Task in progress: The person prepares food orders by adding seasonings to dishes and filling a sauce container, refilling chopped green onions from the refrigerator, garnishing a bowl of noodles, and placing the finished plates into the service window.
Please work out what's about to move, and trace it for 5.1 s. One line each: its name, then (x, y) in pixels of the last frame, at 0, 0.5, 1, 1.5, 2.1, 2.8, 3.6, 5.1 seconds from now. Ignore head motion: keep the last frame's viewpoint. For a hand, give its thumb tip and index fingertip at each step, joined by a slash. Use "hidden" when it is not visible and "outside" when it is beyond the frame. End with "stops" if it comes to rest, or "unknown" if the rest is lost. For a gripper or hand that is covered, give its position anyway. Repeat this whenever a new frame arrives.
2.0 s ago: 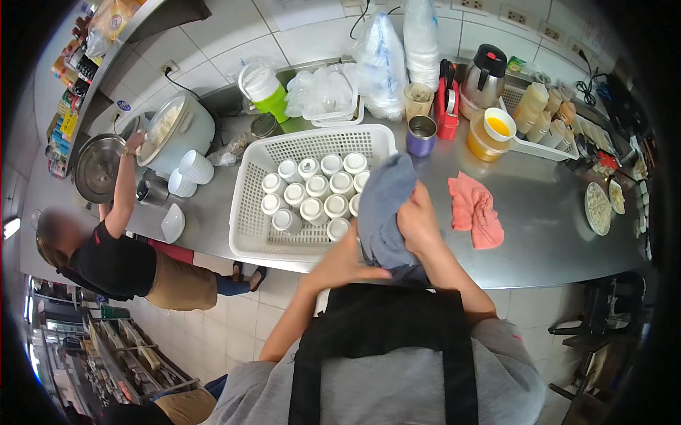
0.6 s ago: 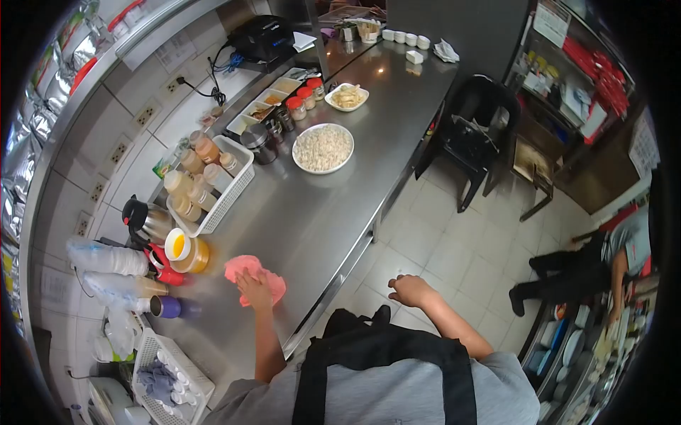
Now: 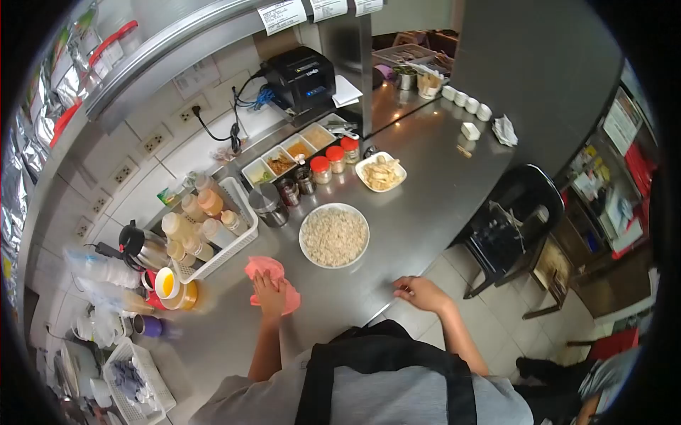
pink cloth: (273, 285) (288, 318) stops
long white spoon: hidden (341, 127) (334, 125) (347, 137) (330, 210) (320, 216) (336, 199) (367, 205)
left hand: (281, 281)/(265, 270) (294, 311)/(274, 313) (279, 370)/(288, 382) (277, 374)/(288, 385) (314, 288)/(299, 289) (327, 266)/(313, 264) (327, 265)/(313, 264) (337, 262)/(338, 264)
right hand: (397, 294)/(396, 287) (353, 126)/(352, 124) (342, 129)/(342, 131) (366, 140)/(361, 138) (347, 206)/(341, 203) (331, 210)/(326, 208) (351, 194)/(346, 191) (384, 203)/(379, 200)

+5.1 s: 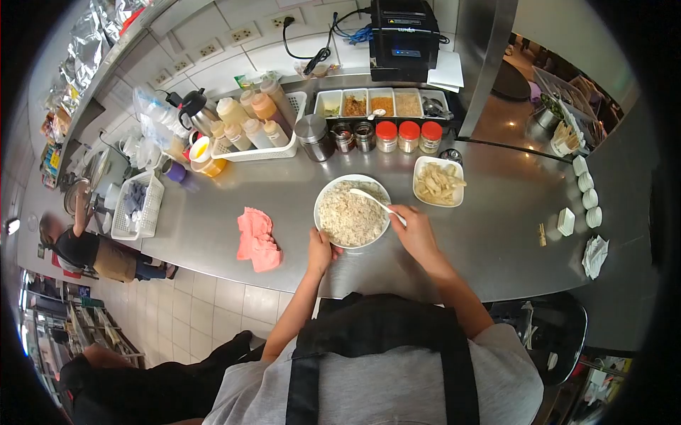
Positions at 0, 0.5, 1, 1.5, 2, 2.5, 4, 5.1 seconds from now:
round white bowl of rice: (352, 211) (353, 213) (360, 214) (360, 212) (359, 208) (357, 204) (357, 195) (360, 178)
long white spoon: (376, 202) (381, 198) (391, 197) (394, 199) (387, 205) (406, 188) (431, 109) (431, 109)
left hand: (323, 228)/(326, 230) (325, 232)/(328, 234) (332, 240)/(342, 245) (336, 232)/(341, 235) (341, 233)/(349, 234) (342, 229)/(347, 229) (339, 221)/(340, 223) (339, 200)/(343, 200)
right hand: (394, 214)/(393, 206) (395, 214)/(394, 204) (405, 213)/(405, 202) (411, 219)/(411, 208) (403, 220)/(403, 211) (416, 198)/(415, 185) (386, 97)/(385, 97) (399, 119)/(396, 119)

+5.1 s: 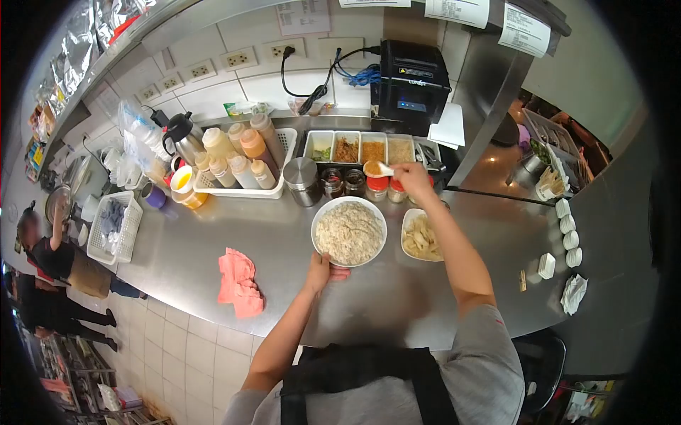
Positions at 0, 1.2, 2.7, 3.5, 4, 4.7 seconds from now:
round white bowl of rice: (349, 232) (349, 231) (344, 244) (339, 258) stops
square white dish of fried food: (421, 236) (421, 236) (418, 251) (407, 265) stops
small white condiment spoon: (378, 169) (388, 152) hidden hidden hidden hidden
left hand: (326, 252)/(330, 251) (327, 251)/(331, 253) (324, 267)/(308, 251) (331, 388)/(330, 387) (310, 370)/(311, 367) (383, 380)/(382, 374)
right hand: (394, 173)/(391, 171) (393, 158)/(393, 159) (442, 263)/(438, 254) (392, 372)/(389, 375) (423, 393)/(423, 392) (463, 338)/(458, 341)

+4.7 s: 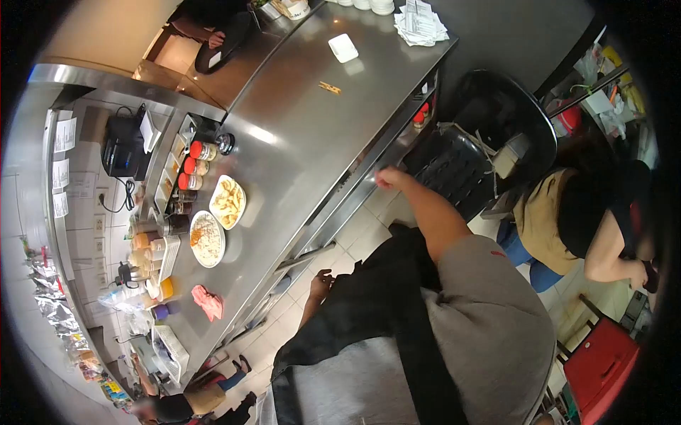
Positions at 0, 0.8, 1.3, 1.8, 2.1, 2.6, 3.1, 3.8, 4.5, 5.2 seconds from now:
round white bowl of rice: (208, 239) (208, 239) (208, 239) (208, 239) (208, 239) (208, 239) (208, 239) (209, 240) (239, 204) (263, 133)
square white dish of fried food: (228, 202) (228, 202) (228, 202) (228, 202) (228, 202) (228, 202) (228, 202) (235, 188) (254, 53) (238, 44)
small wooden tongs: hidden hidden (342, 196) (356, 189) (353, 221) (221, 174) (227, 175) (234, 160) hidden hidden
left hand: (331, 275)/(332, 270) (322, 275)/(318, 260) (316, 262)/(319, 247) (350, 315)/(349, 309) (350, 302)/(347, 300) (310, 311)/(311, 308) (210, 281)/(216, 275) (217, 261)/(216, 261) (241, 232)/(233, 237) (258, 166)/(251, 163)
right hand: (374, 174)/(374, 181) (359, 180)/(360, 181) (339, 199)/(335, 194) (353, 194)/(354, 196) (359, 212)/(358, 215) (213, 164)/(216, 162) (241, 178)/(253, 185) (253, 174)/(256, 177) (276, 46)/(276, 49) (288, 87)/(296, 92)

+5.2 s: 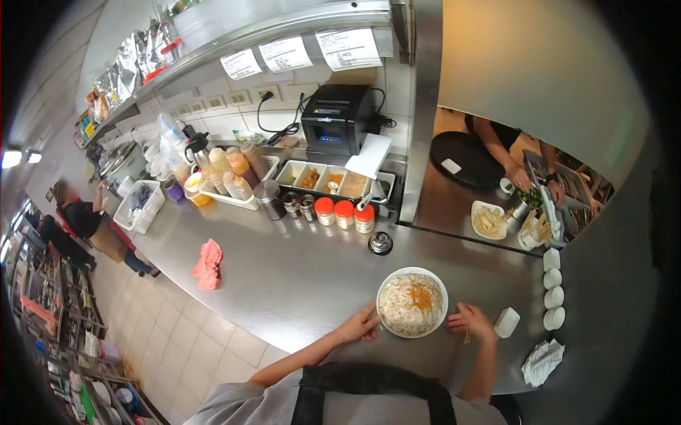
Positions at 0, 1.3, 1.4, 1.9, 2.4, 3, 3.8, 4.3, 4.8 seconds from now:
round white bowl of rice: (412, 303) (446, 237) (446, 233) (453, 146) stops
small wooden tongs: (467, 337) hidden hidden hidden (435, 326) (391, 325) stops
paper order ticket: (284, 53) (283, 67) (299, 108) (370, 303) (367, 311) stops
small white rectangular sauce dish: (508, 322) (508, 322) (508, 322) (508, 322) (508, 322) (508, 322) (453, 281) (304, 279) (307, 287)
left hand: (380, 317)/(377, 299) (271, 88)/(271, 86) (289, 132)/(285, 127) (360, 309)/(368, 300) (359, 323)/(359, 311) (360, 327)/(358, 311) (265, 242)/(258, 233) (245, 156)/(231, 144) (254, 157)/(242, 145)
right hand: (461, 304)/(456, 305) (457, 258)/(453, 255) (455, 252)/(452, 251) (445, 245)/(444, 243) (435, 334)/(442, 321) (424, 312)/(425, 306) (445, 287)/(460, 278) (299, 290)/(308, 267) (301, 300)/(316, 281)

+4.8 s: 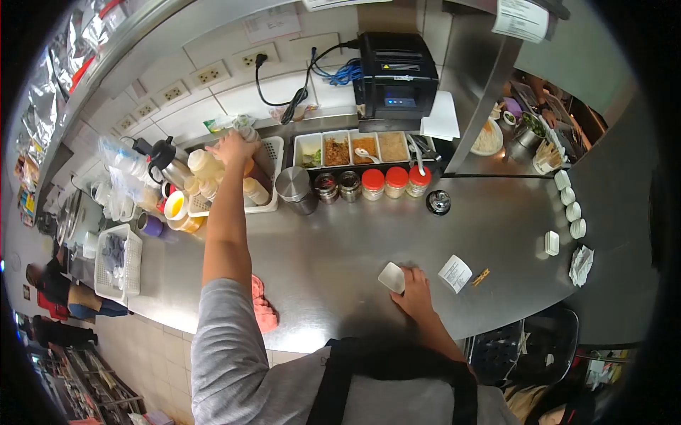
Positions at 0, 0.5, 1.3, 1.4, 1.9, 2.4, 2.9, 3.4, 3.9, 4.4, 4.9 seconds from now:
small white rectangular sauce dish: (393, 277) (414, 282) (477, 255) (478, 254) (477, 251) (476, 254) (473, 253) (473, 251) (487, 226) (479, 160) (477, 155)
squeeze bottle of brown sauce: (252, 141) (257, 142) (407, 267) (418, 255) (420, 256) (425, 249) (425, 248) (421, 248) (414, 228) (352, 222) (269, 169)
left hand: (259, 145)/(233, 134) (269, 118)/(218, 112) (439, 272)/(403, 260) (442, 267)/(419, 247) (431, 266)/(457, 239) (444, 254)/(466, 238) (445, 253)/(466, 237) (435, 251)/(459, 233) (437, 242)/(417, 217) (381, 222)/(346, 213) (297, 157)/(246, 157)
right hand: (394, 294)/(403, 268) (417, 300)/(422, 273) (479, 273)/(483, 244) (481, 270)/(485, 242) (481, 268)/(481, 240) (481, 270)/(479, 243) (477, 270)/(476, 242) (478, 267)/(476, 241) (490, 240)/(490, 216) (477, 169)/(485, 154) (475, 164)/(488, 151)

